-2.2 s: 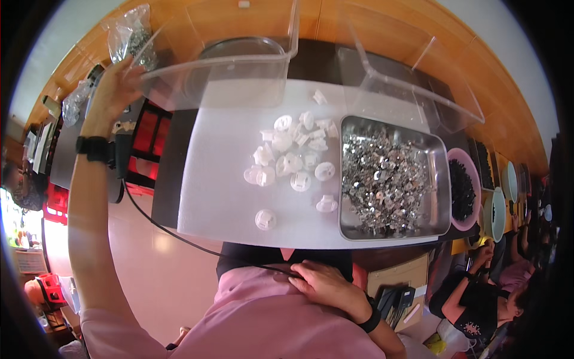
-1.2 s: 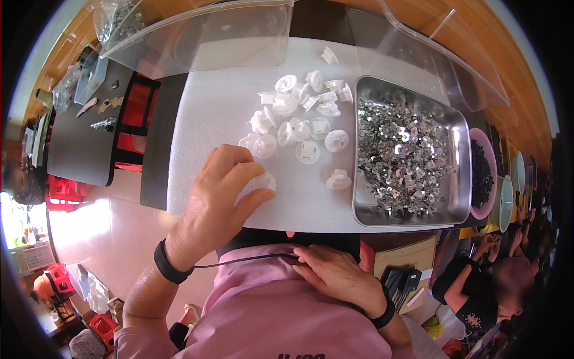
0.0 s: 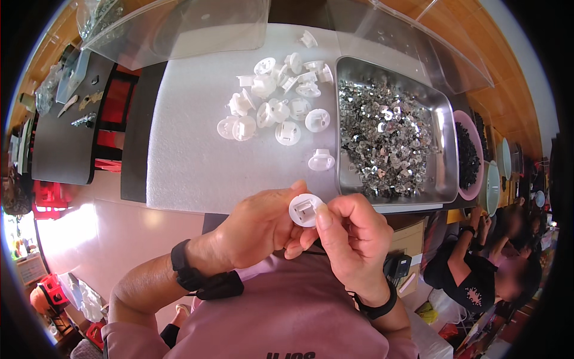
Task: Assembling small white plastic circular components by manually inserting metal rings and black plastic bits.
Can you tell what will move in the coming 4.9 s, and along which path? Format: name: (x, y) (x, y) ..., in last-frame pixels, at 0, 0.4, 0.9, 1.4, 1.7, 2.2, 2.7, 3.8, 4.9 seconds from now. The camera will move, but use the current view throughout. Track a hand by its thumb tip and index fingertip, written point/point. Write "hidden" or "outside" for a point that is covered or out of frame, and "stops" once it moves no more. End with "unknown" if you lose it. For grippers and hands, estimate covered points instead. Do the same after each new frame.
white round plastic component: (306, 210) (317, 205) (313, 203) (311, 206) (312, 206) (305, 208) (298, 198) (308, 200) (284, 188)
left hand: (292, 178)/(316, 219) (290, 195)/(310, 180) (297, 220)/(316, 185) (296, 223)/(312, 186) (296, 226)/(309, 190) (296, 231)/(307, 199) (281, 194)/(301, 193) (295, 198)/(314, 191) (272, 180)/(290, 176)
right hand: (317, 216)/(322, 222) (328, 209)/(332, 219) (321, 215)/(326, 221) (319, 220)/(324, 224) (320, 218)/(322, 222) (306, 223)/(305, 228) (301, 236)/(302, 233) (311, 223)/(328, 180) outside

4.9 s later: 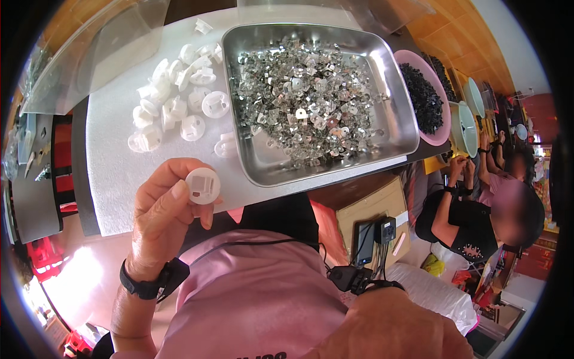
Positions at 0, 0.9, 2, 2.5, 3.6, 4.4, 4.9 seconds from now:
white round plastic component: (203, 186) (212, 191) (218, 185) (215, 186) (212, 214) (204, 198) (207, 187)
left hand: (179, 182)/(206, 172) (188, 188)/(214, 179) (196, 177)/(221, 168) (194, 180)/(219, 171) (193, 181)/(217, 197) (177, 202)/(210, 184) (192, 184)/(213, 176)
right hand: outside (482, 221)/(479, 159) (393, 136)/(399, 131) (392, 126)/(395, 117) (232, 242)/(223, 185) (211, 218)/(210, 181) (303, 175)/(307, 134)

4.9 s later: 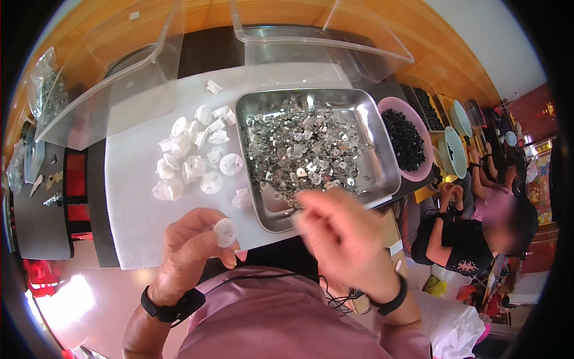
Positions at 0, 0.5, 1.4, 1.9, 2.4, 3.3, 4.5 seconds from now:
right hand: (300, 222)/(302, 193) (363, 153)/(360, 143) (364, 156)/(367, 152) (365, 153)/(362, 140) (367, 157)/(363, 143) (374, 163)/(376, 157) (380, 165)/(380, 161)

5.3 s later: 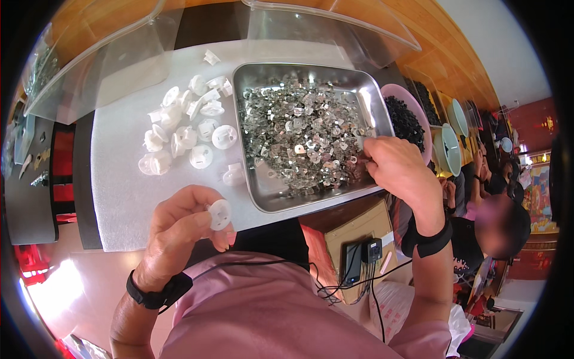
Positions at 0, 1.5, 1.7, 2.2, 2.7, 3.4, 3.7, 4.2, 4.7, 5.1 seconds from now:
small metal clip: hidden (219, 220) (211, 230) (214, 231) (224, 225) (223, 224) (218, 226) (224, 227) (223, 222) (224, 217)
left hand: (206, 212)/(222, 207) (200, 204)/(227, 206) (207, 218)/(221, 220) (198, 201)/(225, 224) (200, 201)/(231, 223) (199, 198)/(229, 219) (199, 200)/(226, 218) (205, 205)/(231, 219) (202, 200)/(229, 212) (199, 196)/(228, 207)
right hand: (373, 163)/(377, 158) (235, 222)/(227, 214) (226, 232)/(213, 224) (227, 232)/(212, 227) (235, 231)/(226, 221) (237, 235)/(226, 221) (231, 235)/(221, 220) (248, 239)/(232, 225) (241, 233)/(228, 216) (248, 239)/(223, 214)

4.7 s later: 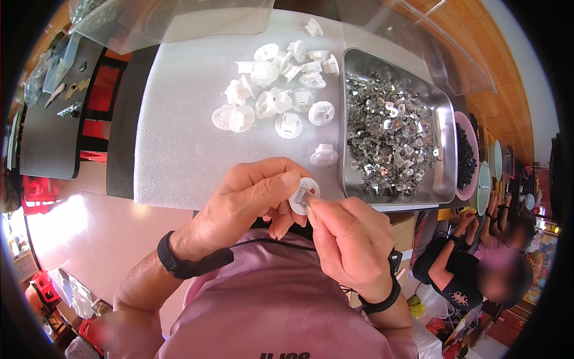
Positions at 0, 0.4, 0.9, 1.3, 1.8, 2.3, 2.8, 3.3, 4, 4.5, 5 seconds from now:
left hand: (290, 173)/(308, 192) (289, 167)/(309, 186) (295, 180)/(310, 193) (296, 187)/(311, 183) (300, 194)/(311, 181) (299, 193)/(312, 186) (299, 191)/(311, 184) (301, 190)/(312, 184) (288, 181)/(308, 185) (295, 190)/(313, 189) (290, 184)/(310, 186)
right hand: (317, 217)/(319, 198) (319, 225)/(315, 193) (315, 219)/(317, 200) (307, 210)/(317, 204) (307, 212)/(316, 204) (307, 210)/(318, 204) (309, 207)/(316, 207) (305, 204)/(316, 204) (309, 217)/(320, 181) (303, 209)/(311, 193) (301, 204)/(310, 181)

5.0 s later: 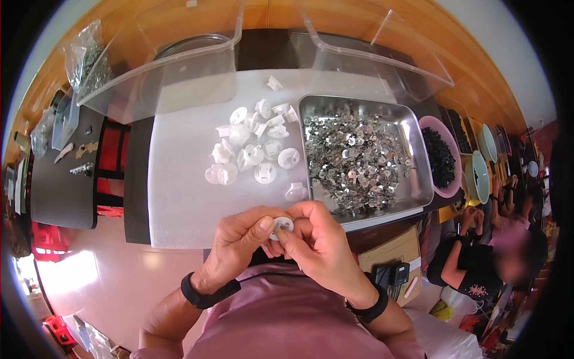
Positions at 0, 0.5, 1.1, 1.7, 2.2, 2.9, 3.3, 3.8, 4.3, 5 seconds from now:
white round plastic component: (281, 228) (278, 224) (276, 224) (268, 227) (263, 225) (263, 226) (270, 226) (271, 226) (277, 227) (282, 224)
small metal clip: (280, 228) (278, 224) (276, 224) (268, 227) (263, 225) (263, 226) (270, 226) (271, 227) (277, 227) (282, 224)
small black plastic bit: hidden hidden hidden hidden hidden hidden (449, 155) (445, 152) (450, 153) (432, 173)
left hand: (268, 218)/(288, 218) (262, 214)/(285, 215) (264, 221)/(281, 216) (253, 218)/(269, 216) (250, 211)/(263, 214) (250, 213)/(266, 216) (258, 212)/(271, 216) (258, 213)/(272, 215) (265, 213)/(280, 216) (271, 207)/(286, 219)
right hand: (282, 233)/(288, 214) (280, 234)/(284, 214) (276, 231)/(281, 214) (299, 252)/(313, 212) (459, 175)/(455, 176) (452, 161)/(451, 163) (450, 158)/(450, 159) (445, 154)/(447, 156) (452, 154)/(453, 157) (432, 177)/(432, 182)

